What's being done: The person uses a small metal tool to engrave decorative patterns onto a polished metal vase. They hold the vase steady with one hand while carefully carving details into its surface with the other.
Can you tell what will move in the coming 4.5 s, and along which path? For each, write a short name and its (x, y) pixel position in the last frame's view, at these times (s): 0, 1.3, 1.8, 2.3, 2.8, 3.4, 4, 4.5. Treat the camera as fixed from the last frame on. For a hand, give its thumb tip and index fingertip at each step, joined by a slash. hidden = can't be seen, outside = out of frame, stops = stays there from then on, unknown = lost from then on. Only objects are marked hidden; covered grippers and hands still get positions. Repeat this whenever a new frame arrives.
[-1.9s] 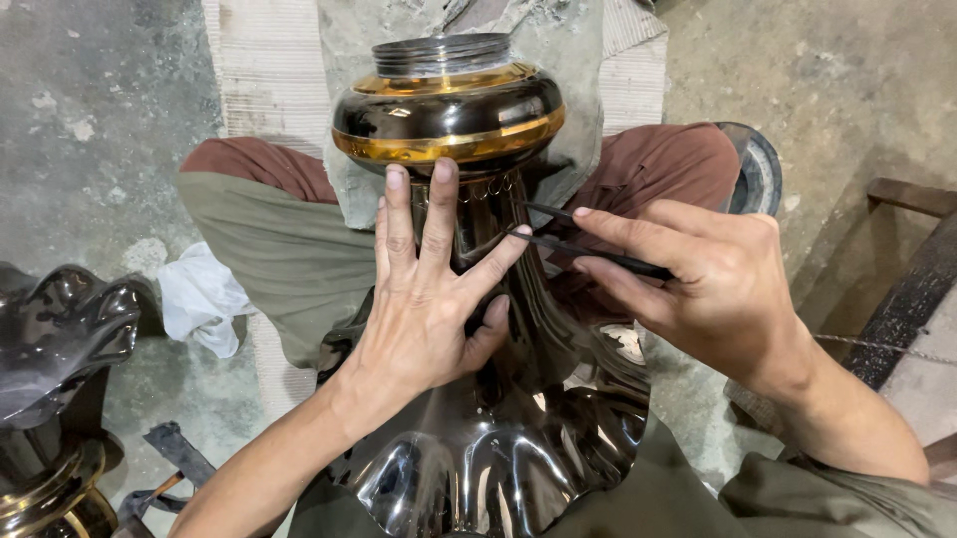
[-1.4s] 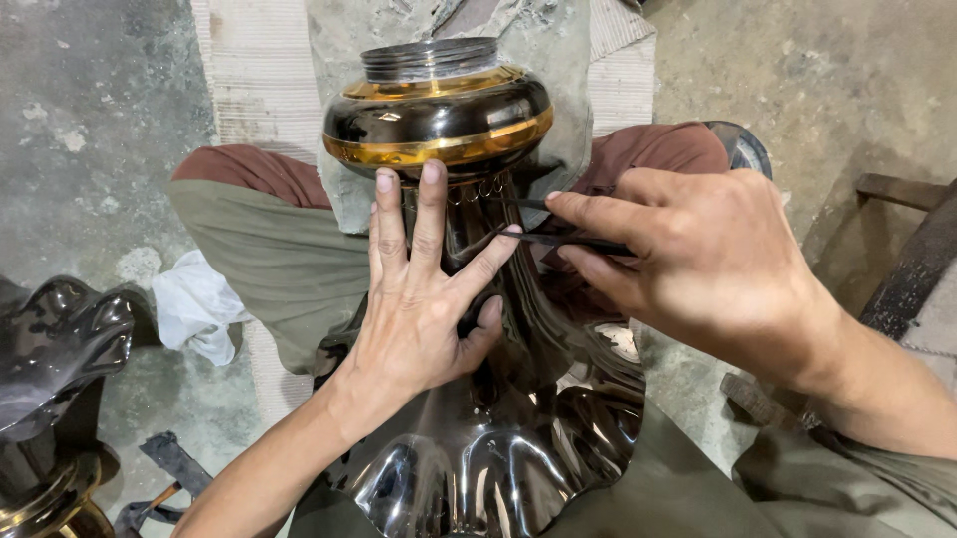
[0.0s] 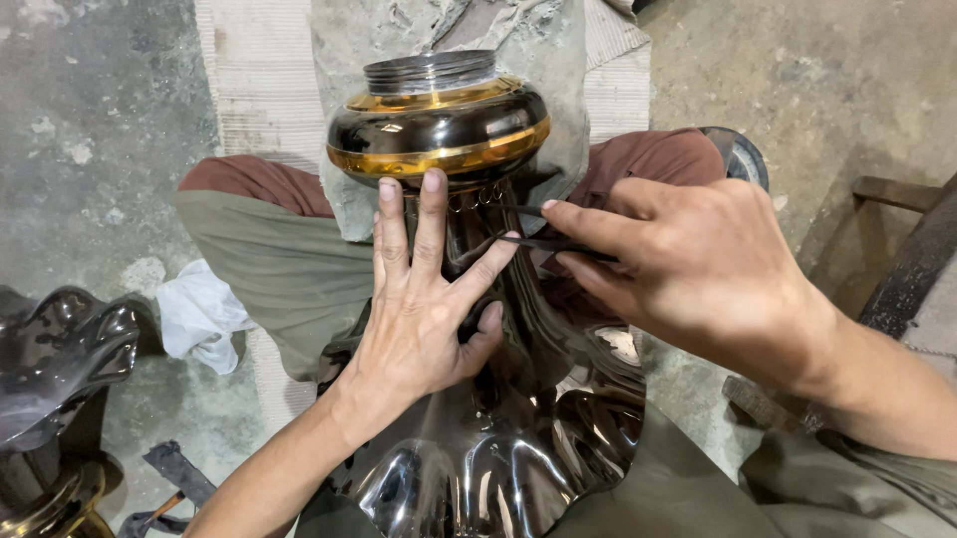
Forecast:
thin dark metal engraving divider: (580, 239) (589, 222) (564, 245) (605, 261) (550, 233) (592, 285) (584, 257) (575, 235)
left hand: (493, 309)/(514, 241) (500, 317)/(372, 183) (513, 317)/(378, 182) (530, 251)/(530, 208) (479, 249)/(449, 201) (454, 267)/(394, 186) (445, 260)/(391, 193) (407, 280)/(365, 199)
right hand: (568, 262)/(559, 210) (628, 215)/(540, 190) (566, 256)/(596, 252) (558, 222)/(619, 267) (552, 260)/(543, 217) (633, 273)/(537, 269) (603, 261)/(545, 219) (621, 236)/(556, 203)

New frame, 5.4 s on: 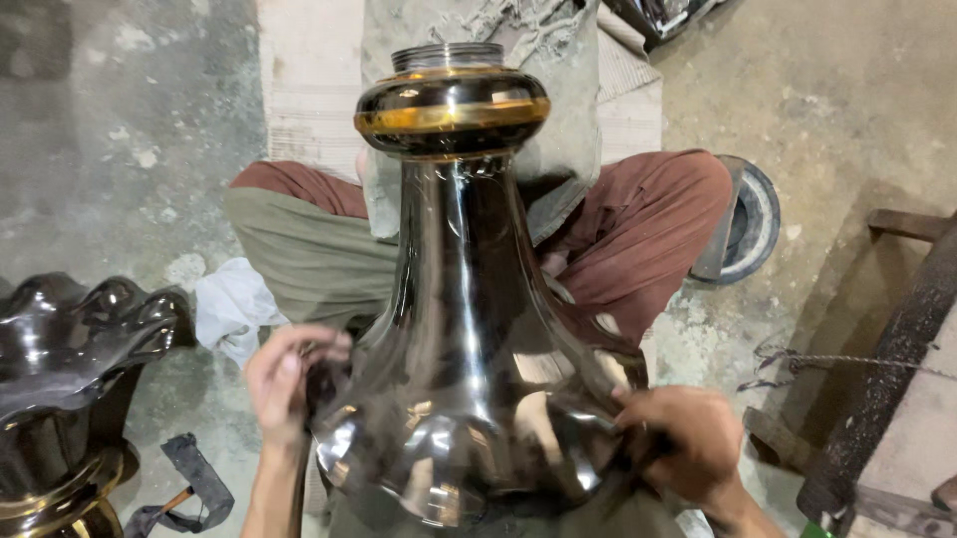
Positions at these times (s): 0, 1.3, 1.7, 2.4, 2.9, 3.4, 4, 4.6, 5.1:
black and gold fluted metal vase: (467, 291) (482, 300) (486, 293) (491, 294) (491, 294) (489, 295) (462, 301) (475, 297) (482, 294)
thin dark metal engraving divider: hidden (304, 484) (611, 263) (594, 258) (577, 253) (565, 251) hidden hidden hidden
left hand: (297, 354)/(335, 331) (406, 326)/(414, 238) (497, 326)/(501, 267) (509, 321)/(530, 254) (508, 319)/(529, 253) (504, 315)/(525, 248) (471, 317)/(468, 253) (480, 322)/(476, 232) (467, 311)/(459, 270)
right hand: (625, 424)/(626, 419) (359, 484)/(354, 447) (579, 281)/(600, 209) (577, 284)/(577, 226) (579, 278)/(573, 222) (570, 263)/(569, 219) (534, 253)/(537, 243) (531, 264)/(527, 260) (558, 221)/(561, 215)

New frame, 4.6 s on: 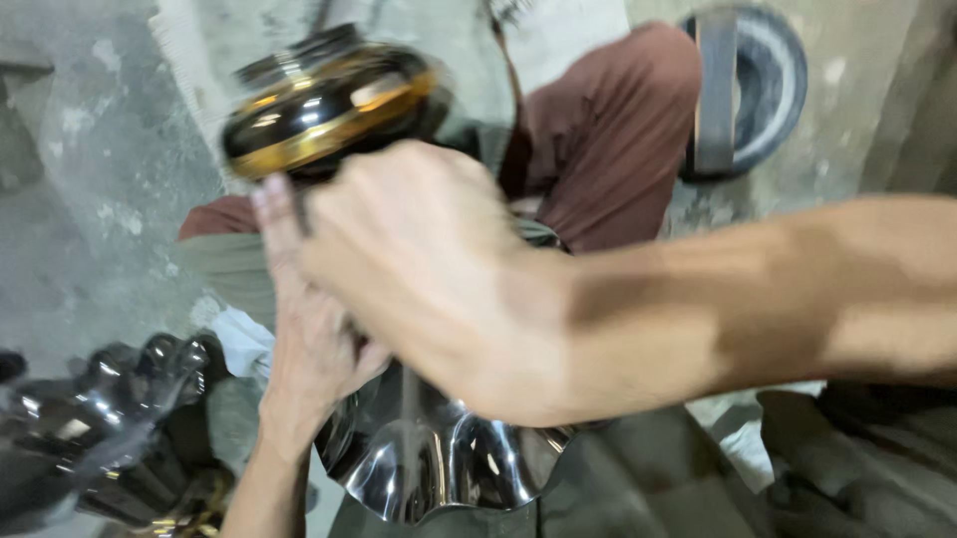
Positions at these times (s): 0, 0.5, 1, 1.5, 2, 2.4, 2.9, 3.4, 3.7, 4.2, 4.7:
thin dark metal engraving divider: hidden hidden (473, 204) (472, 216) (442, 218) hidden hidden hidden hidden hidden (450, 207)
left hand: (417, 310)/(379, 217) (409, 298)/(383, 261) (467, 292)/(440, 215) (462, 294)/(435, 214) (463, 295)/(435, 218) (445, 327)/(429, 247) (451, 322)/(410, 228) (426, 341)/(401, 268) (349, 220)/(358, 231) (400, 313)/(391, 262) (462, 310)/(425, 216)
right hand: (425, 244)/(422, 239) (439, 184)/(444, 175) (485, 227)/(441, 172) (479, 240)/(445, 183) (428, 263)/(419, 175) (420, 201)/(443, 168) (394, 191)/(390, 169) (386, 253)/(389, 223) (353, 293)/(348, 250) (364, 309)/(355, 274) (448, 229)/(425, 180)

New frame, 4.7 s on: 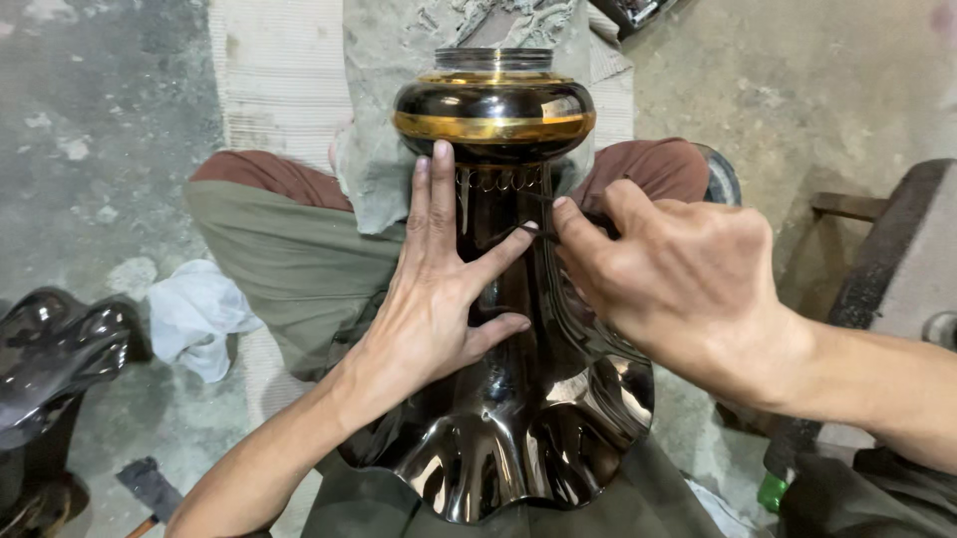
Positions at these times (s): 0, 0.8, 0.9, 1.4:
black and gold fluted metal vase: (493, 287) (480, 292) (481, 293) (473, 290)
thin dark metal engraving divider: (576, 227) (602, 230) (606, 230) (621, 232)
left hand: (521, 324)/(532, 230) (499, 156)/(452, 42) (514, 154)/(480, 40) (519, 155)/(479, 54)
right hand: (568, 245)/(558, 199) (550, 235)/(555, 195) (561, 230)/(602, 194) (667, 249)/(580, 199)

